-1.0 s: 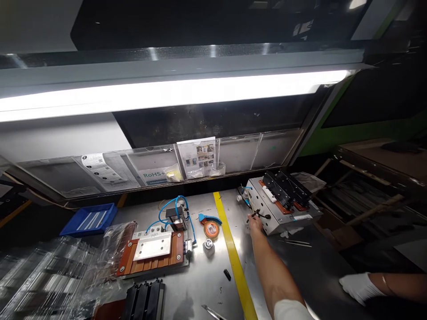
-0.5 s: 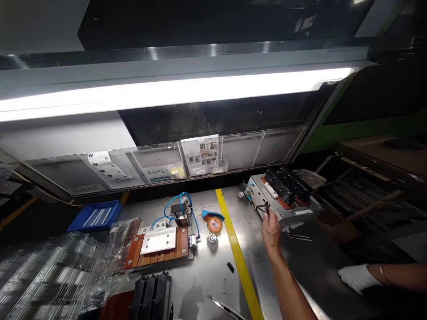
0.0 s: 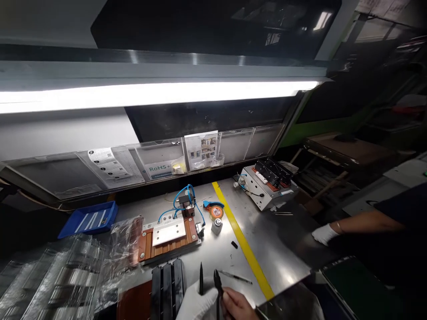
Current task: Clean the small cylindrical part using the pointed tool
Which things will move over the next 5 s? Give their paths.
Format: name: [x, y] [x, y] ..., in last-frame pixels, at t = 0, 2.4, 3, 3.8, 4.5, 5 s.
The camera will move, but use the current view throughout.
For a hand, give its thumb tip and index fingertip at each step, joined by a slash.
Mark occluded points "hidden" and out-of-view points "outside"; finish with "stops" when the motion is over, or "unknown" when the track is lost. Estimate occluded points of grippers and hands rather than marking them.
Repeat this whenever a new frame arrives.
small silver cylindrical bottle: [217, 226] outside outside outside outside outside
thin black pointed pen tool: [202, 279] hidden outside outside outside outside
black marker-like barrel: [218, 288] outside outside outside outside outside
right hand: [225, 293]/[216, 301] outside outside outside outside outside

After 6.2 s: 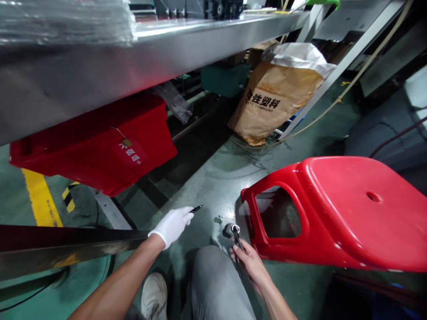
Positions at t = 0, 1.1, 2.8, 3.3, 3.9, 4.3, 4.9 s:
thin black pointed pen tool: [195, 210] [193, 213] [168, 207] [171, 205] stops
black marker-like barrel: [239, 244] [209, 222] hidden hidden [216, 230] [217, 236] [217, 235]
left hand: [193, 214]/[195, 217] [191, 217]/[193, 221] [166, 210]/[164, 218] [168, 209]/[168, 216] stops
right hand: [231, 242]/[227, 235] [206, 227]/[202, 217] unknown

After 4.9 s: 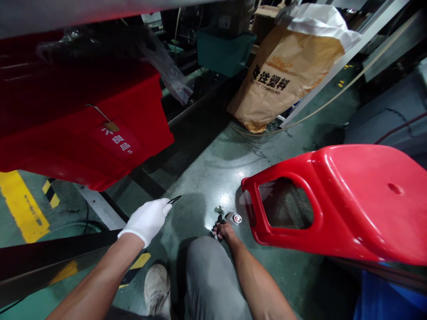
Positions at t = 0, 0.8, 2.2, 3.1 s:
thin black pointed pen tool: [173, 201] [174, 200] [184, 208] [197, 202]
black marker-like barrel: [218, 225] [222, 228] [224, 224] [242, 219]
left hand: [171, 206]/[170, 213] [171, 205]/[170, 212] [183, 215]/[184, 217] [195, 208]/[193, 215]
right hand: [215, 221]/[214, 225] [219, 224]/[219, 229] [221, 224]/[223, 227] [234, 224]/[242, 212]

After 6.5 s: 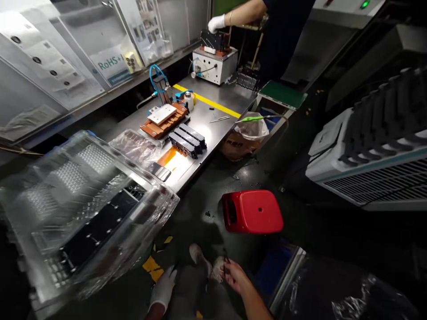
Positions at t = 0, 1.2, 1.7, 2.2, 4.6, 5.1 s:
thin black pointed pen tool: [175, 268] [190, 206] [190, 207] [189, 208] [175, 260] [178, 261]
black marker-like barrel: [225, 269] [212, 219] [212, 218] [211, 216] hidden [206, 279]
left hand: [174, 268]/[175, 264] [189, 209]/[188, 207] [189, 209]/[188, 207] [188, 209]/[189, 208] [157, 265]/[167, 257] [160, 265]/[171, 258]
right hand: [222, 261]/[222, 259] [212, 217]/[212, 219] [211, 213]/[211, 215] [211, 219]/[211, 218] unknown

